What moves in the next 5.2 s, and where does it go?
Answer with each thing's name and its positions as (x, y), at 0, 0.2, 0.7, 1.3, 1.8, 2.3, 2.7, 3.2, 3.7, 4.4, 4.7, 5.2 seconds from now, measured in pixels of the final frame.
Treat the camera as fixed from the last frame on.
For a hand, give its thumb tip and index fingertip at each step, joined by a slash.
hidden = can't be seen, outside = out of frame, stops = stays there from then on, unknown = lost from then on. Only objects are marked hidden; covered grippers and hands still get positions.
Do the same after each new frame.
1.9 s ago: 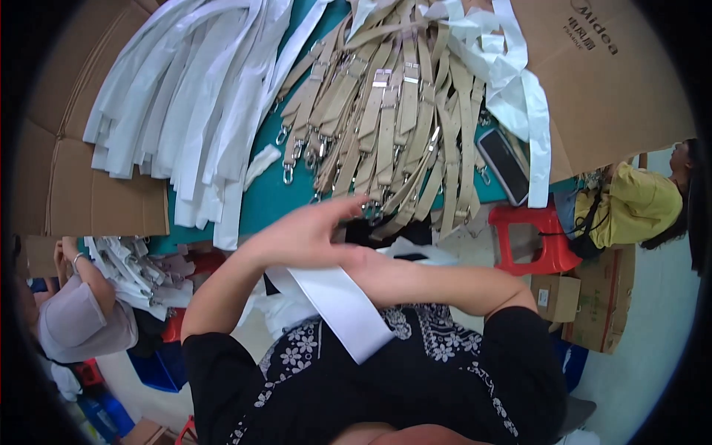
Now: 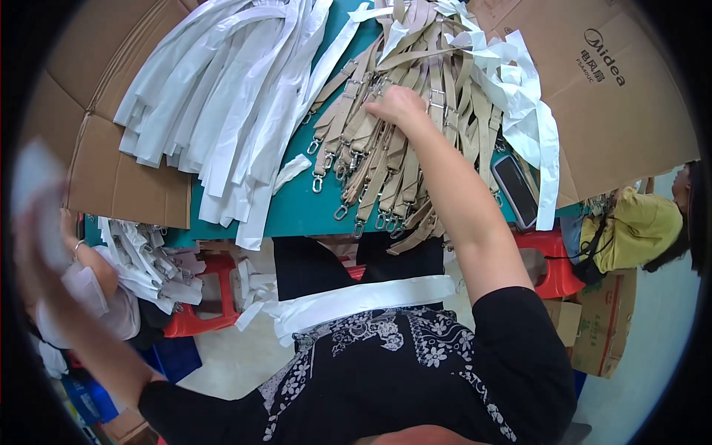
long white plastic sleeve: (39, 189) (193, 248) (360, 235) (359, 239) (357, 240) (329, 254) (323, 258) (323, 258) (322, 251) (328, 245) (333, 249) (327, 241)
beige strap with metal clasps: (384, 125) (398, 115) (422, 148) (411, 157) (392, 153) (370, 156) (367, 164) (363, 176) (388, 180) (382, 175) (380, 180) (370, 177)
left hand: (92, 206)/(97, 186) (312, 214)/(310, 209) (363, 239)/(360, 233) (367, 248)/(362, 240) (362, 238)/(361, 237) (340, 238)/(340, 234) (325, 234)/(332, 231) (326, 236)/(326, 220) (335, 263)/(333, 248) (340, 257)/(326, 234) (327, 244)/(337, 235) (326, 234)/(322, 228)
right hand: (370, 104)/(392, 103) (390, 95)/(396, 106) (425, 162)/(408, 164) (397, 182)/(385, 180) (368, 202)/(361, 201) (364, 192)/(356, 198) (337, 228)/(335, 220) (339, 210)/(331, 221) (365, 222)/(353, 228) (347, 209)/(345, 219) (353, 228)/(348, 230) (336, 221)/(337, 215)

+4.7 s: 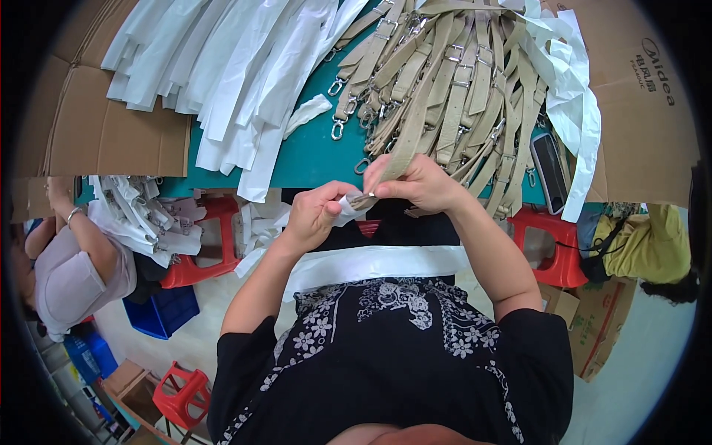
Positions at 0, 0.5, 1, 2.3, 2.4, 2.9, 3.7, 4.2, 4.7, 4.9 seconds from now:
long white plastic sleeve: (347, 211) (340, 201) (325, 191) (314, 188) (316, 194) (313, 188) (317, 194) (315, 200) (308, 198) (304, 200)
beige strap with metal clasps: (409, 136) (397, 130) (377, 127) (391, 127) (374, 126) (380, 131) (391, 135) (379, 131) (342, 119) (343, 115)
left hand: (342, 208)/(352, 194) (339, 192)/(336, 185) (315, 175)/(314, 180) (301, 180)/(307, 180) (304, 182)/(308, 185) (296, 181)/(302, 187) (335, 213)/(325, 176) (333, 193)/(333, 177) (315, 166)/(322, 168) (311, 166)/(318, 162)
right hand: (373, 190)/(367, 191) (353, 179)/(354, 172) (344, 173)/(335, 170) (353, 168)/(353, 147) (327, 193)/(326, 174) (332, 172)/(334, 161) (339, 165)/(342, 155) (335, 167)/(333, 163) (325, 200)/(329, 196) (324, 200)/(327, 197)

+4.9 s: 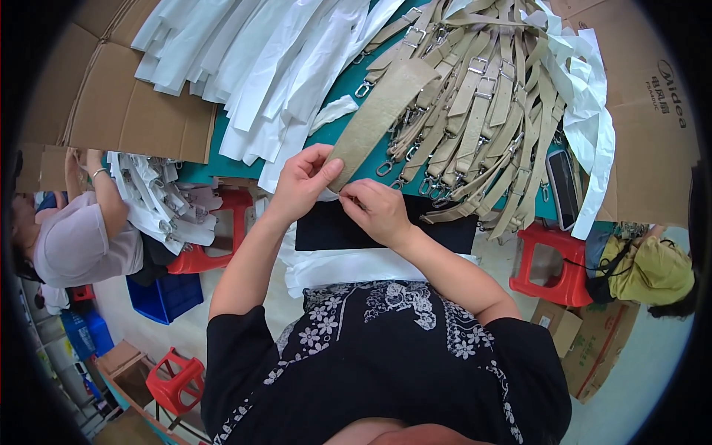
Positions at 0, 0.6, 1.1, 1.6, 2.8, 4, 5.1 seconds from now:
long white plastic sleeve: (327, 196) (324, 207) (336, 206) (327, 223) (341, 236) (343, 220) (442, 243)
beige strap with metal clasps: (373, 117) (375, 133) (412, 151) (431, 228) (423, 286) (371, 235) hidden
left hand: (337, 162)/(343, 160) (333, 192)/(333, 180) (326, 203)/(327, 198) (315, 232)/(317, 226) (340, 231)/(334, 231) (339, 220)/(332, 227) (323, 235)/(328, 223)
right hand: (346, 198)/(349, 194) (351, 204)/(357, 203) (398, 184)/(398, 166) (390, 243)/(383, 233) (388, 259)/(375, 251) (365, 233)/(351, 224) (561, 262)/(557, 255)

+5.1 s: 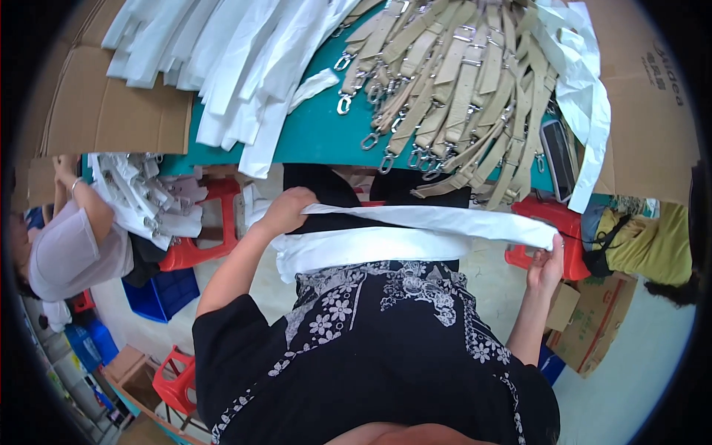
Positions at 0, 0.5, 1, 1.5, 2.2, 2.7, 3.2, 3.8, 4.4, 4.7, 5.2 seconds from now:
long white plastic sleeve: (434, 219) (389, 243) (386, 230) stops
long white plastic sleeve: hidden outside outside outside outside outside (292, 147) (344, 172) (383, 196) (407, 221) (386, 172)
left hand: (312, 217)/(316, 205) (306, 255)/(284, 250) (302, 106)/(295, 107) (325, 105)/(316, 86) outside outside (97, 229)/(101, 229) (184, 267)/(180, 272) (285, 187)/(295, 178) (421, 217)/(435, 203) (390, 152)/(400, 150)
right hand: (557, 236)/(553, 229) (493, 234)/(492, 239) (484, 244)/(480, 247) outside outside (561, 77)/(540, 54) (486, 137)/(489, 121) (500, 85)/(494, 75) (449, 166)/(449, 93) (462, 155)/(462, 112) (409, 37)/(430, 45)

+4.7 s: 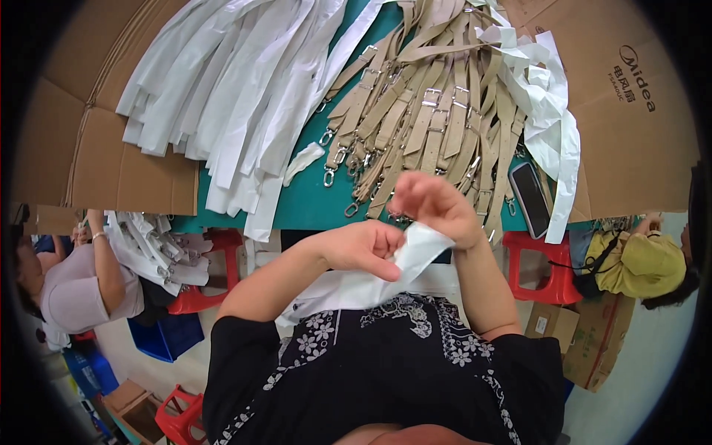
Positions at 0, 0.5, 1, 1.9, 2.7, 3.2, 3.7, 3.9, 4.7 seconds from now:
long white plastic sleeve: (384, 276) (366, 230) (344, 244) (352, 251) (354, 239) (354, 228) (353, 227) (351, 227) (301, 246)
beige strap with metal clasps: hidden (390, 127) (420, 131) (437, 155) (414, 151) (420, 159) (414, 162) (409, 162) (368, 154)
left hand: (390, 273)/(403, 261) (366, 219)/(376, 215) (361, 220)/(361, 220) (364, 231)/(362, 227) (359, 207)/(364, 208) (350, 203)/(352, 202) (347, 204)/(348, 203) (350, 206)/(351, 206) (310, 212)/(314, 209)
right hand: (421, 221)/(416, 187) (383, 105)/(403, 108) (424, 129)/(413, 121) (434, 169)/(422, 157) (387, 194)/(385, 178) (384, 191)/(380, 184) (376, 204)/(372, 193) (364, 213)/(362, 204) (337, 198)/(335, 196)

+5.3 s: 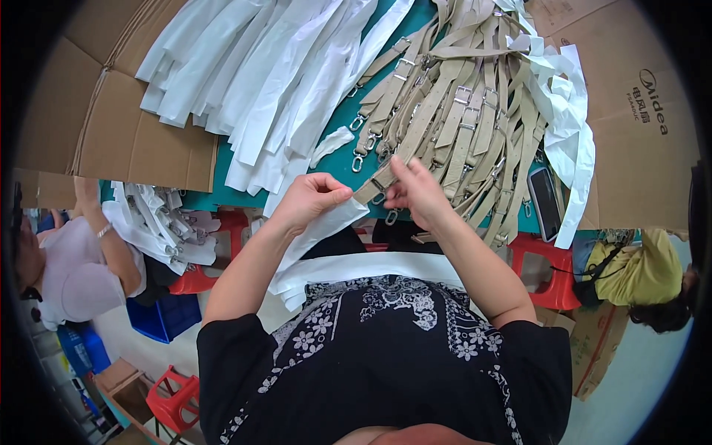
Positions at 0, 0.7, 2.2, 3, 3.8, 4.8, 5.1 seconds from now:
long white plastic sleeve: (325, 226) (338, 227) (342, 214) (307, 243) (328, 227) (352, 216) (343, 216)
beige strap with metal clasps: (414, 136) (415, 133) (426, 154) (416, 208) (410, 202) (428, 200) (431, 193)
left hand: (349, 194)/(344, 196) (342, 207)/(348, 205) (331, 199)/(337, 196) (306, 229)/(313, 226) (321, 215)/(328, 214) (347, 206)/(354, 205) (354, 227)/(353, 207)
right hand: (381, 169)/(380, 176) (367, 188)/(363, 187) (390, 169)/(389, 151) (364, 207)/(365, 193) (353, 216)/(356, 202) (374, 208)/(380, 195) (372, 202)/(378, 188)

